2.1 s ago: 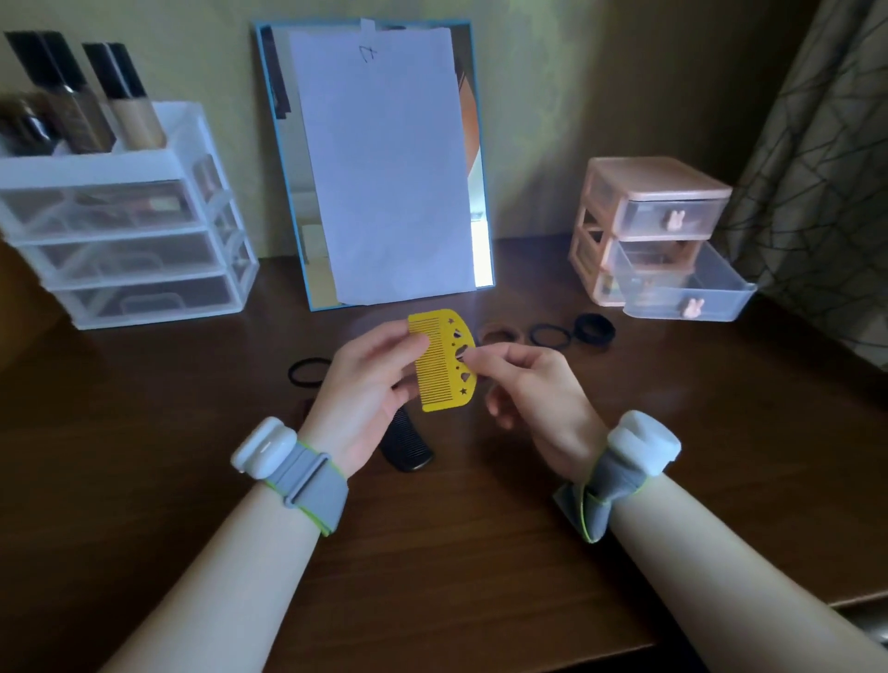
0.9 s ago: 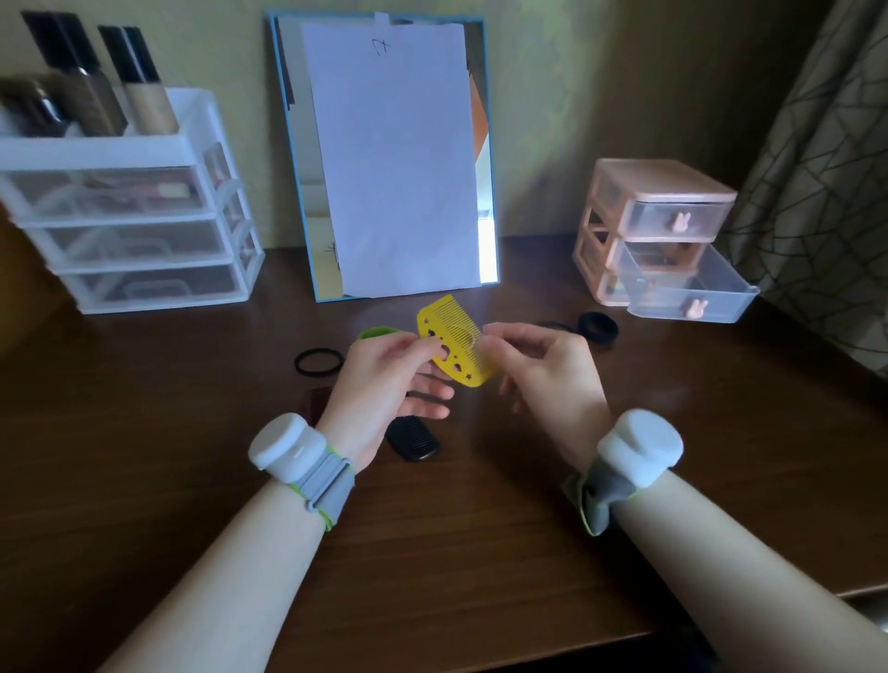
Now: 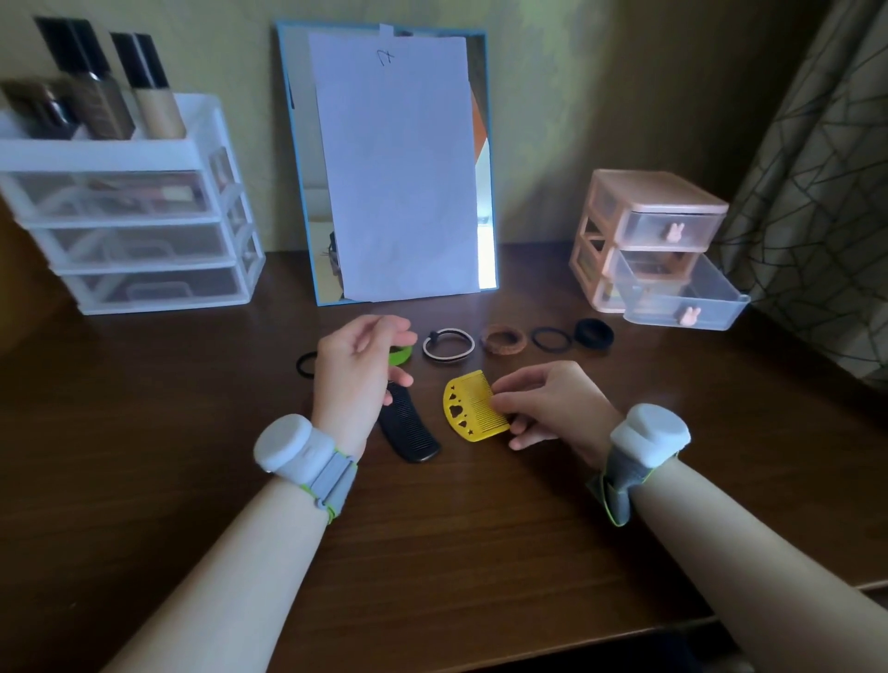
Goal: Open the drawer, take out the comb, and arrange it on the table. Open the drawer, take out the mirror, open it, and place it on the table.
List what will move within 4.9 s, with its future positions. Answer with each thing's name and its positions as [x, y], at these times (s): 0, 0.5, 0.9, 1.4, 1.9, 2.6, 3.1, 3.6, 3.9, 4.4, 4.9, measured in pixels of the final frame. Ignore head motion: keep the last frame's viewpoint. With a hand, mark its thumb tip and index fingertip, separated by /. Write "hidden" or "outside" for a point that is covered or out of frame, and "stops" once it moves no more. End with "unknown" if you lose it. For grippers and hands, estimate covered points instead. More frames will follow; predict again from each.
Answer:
clear drawer with bunny knob: [679, 291] [679, 291] [679, 291] [678, 297] [665, 279] [657, 262] stops
clear drawer with bunny knob: hidden hidden hidden [669, 281] [669, 281] [669, 281] [650, 285] [651, 291] [664, 303] [678, 322] [683, 323]
left hand: [390, 322]/[410, 323] [389, 324]/[411, 326] [498, 267]/[517, 283] [655, 200]/[654, 193] [652, 199]/[658, 198] [650, 198]/[660, 197] [651, 198]/[658, 198] [651, 199]/[659, 198] [650, 199]/[657, 200] [649, 202]/[655, 200] [646, 198]/[634, 171]
right hand: [487, 404]/[487, 393] [497, 404]/[498, 391] [643, 346]/[648, 345] [699, 307]/[717, 307] [680, 285]/[686, 287] [666, 285]/[664, 280] [638, 287]/[648, 297] [650, 297]/[653, 309] [662, 315]/[671, 329] [680, 340]/[697, 358] [719, 275]/[722, 307]

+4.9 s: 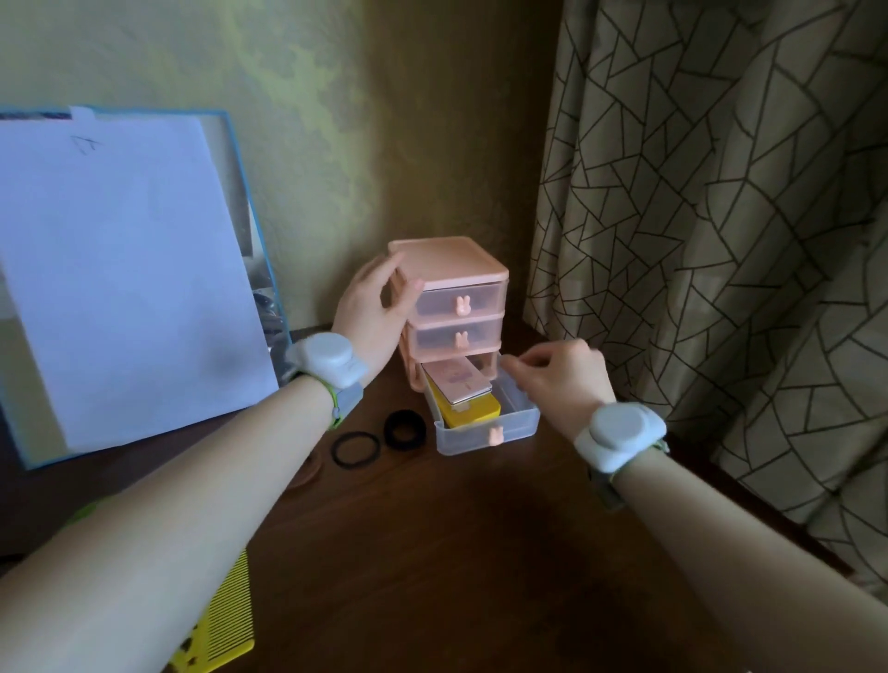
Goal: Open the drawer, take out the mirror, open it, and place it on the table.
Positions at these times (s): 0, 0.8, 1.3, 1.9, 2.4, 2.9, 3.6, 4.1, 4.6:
clear drawer with bunny knob: [480, 412] [477, 419] [474, 420] [477, 418] [468, 407] [468, 407] [450, 382] [453, 376] [456, 370]
yellow case with stickers: [466, 402] [466, 402] [465, 407] [467, 395] [513, 406] [510, 446] [479, 406] [467, 390] [461, 416]
pink folding compact mirror: [457, 379] [457, 379] [449, 382] [451, 375] [498, 374] [492, 416] [462, 377] [448, 365] [440, 390]
left hand: [417, 280]/[405, 251] [468, 437]/[441, 394] [467, 435]/[448, 396] [468, 435]/[435, 399] [411, 347]/[392, 309] [438, 274]/[444, 257] [443, 266]/[438, 281] [444, 261]/[437, 282] [412, 289]/[410, 270]
right hand: [502, 354]/[513, 387] [452, 370]/[474, 370] [448, 366]/[464, 375] [464, 379]/[470, 379] [521, 391]/[502, 380] [512, 422]/[504, 402] [483, 389]/[473, 368] [467, 374]/[461, 355] [462, 399]/[454, 380]

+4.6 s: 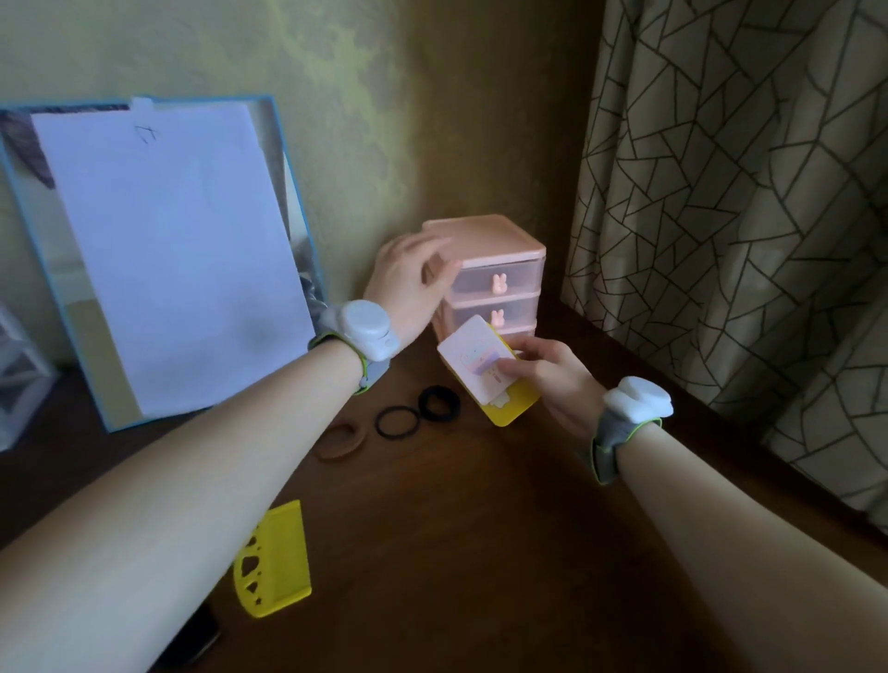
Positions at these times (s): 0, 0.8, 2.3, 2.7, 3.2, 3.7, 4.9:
yellow case with stickers: [499, 386] [304, 530] [317, 522] [323, 518] [327, 556] [329, 560] [279, 664]
pink folding compact mirror: [480, 359] [329, 436] [391, 420] [399, 424] [421, 429] [446, 426] [349, 433]
left hand: [454, 260]/[451, 241] [308, 452]/[326, 433] [322, 451]/[321, 415] [397, 528]/[343, 399] [394, 560]/[341, 419] [393, 564]/[346, 431] [308, 407]/[366, 389]
right hand: [501, 369]/[493, 351] [347, 456]/[332, 439] [368, 461]/[394, 423] [373, 464]/[427, 409] [396, 467]/[451, 419] [427, 457]/[473, 413] [359, 477]/[364, 427]

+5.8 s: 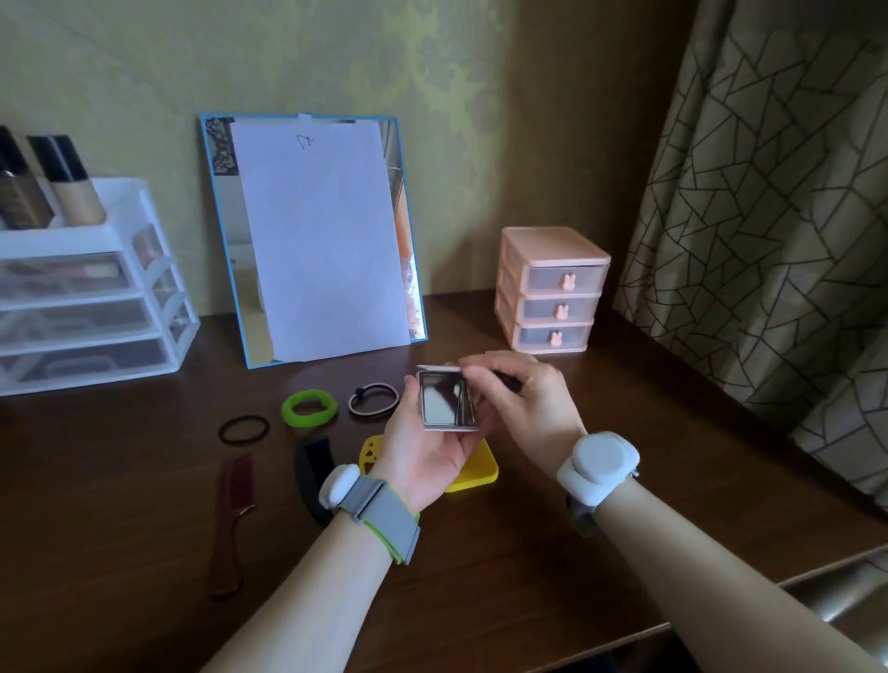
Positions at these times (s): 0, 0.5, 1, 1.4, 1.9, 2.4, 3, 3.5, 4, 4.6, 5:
pink folding compact mirror: [447, 398] [457, 378] [455, 383] [461, 381] [519, 403] [545, 445] [538, 450] stops
left hand: [416, 373]/[472, 368] [427, 380]/[483, 386] [427, 381]/[484, 390] [432, 379]/[493, 385] [451, 385]/[460, 376] [482, 431]/[477, 401] [480, 442]/[474, 433] [481, 443]/[473, 435] [394, 387]/[414, 383] [173, 435]/[216, 434] [389, 312]/[419, 316]
right hand: [468, 371]/[457, 368] [484, 313]/[472, 338] [474, 348]/[468, 363] [482, 373]/[479, 375] [534, 391]/[529, 387] [555, 426]/[551, 421] [548, 429]/[550, 432] [547, 433]/[548, 429] [537, 393]/[532, 400] [511, 386]/[496, 405] [599, 307]/[585, 309]

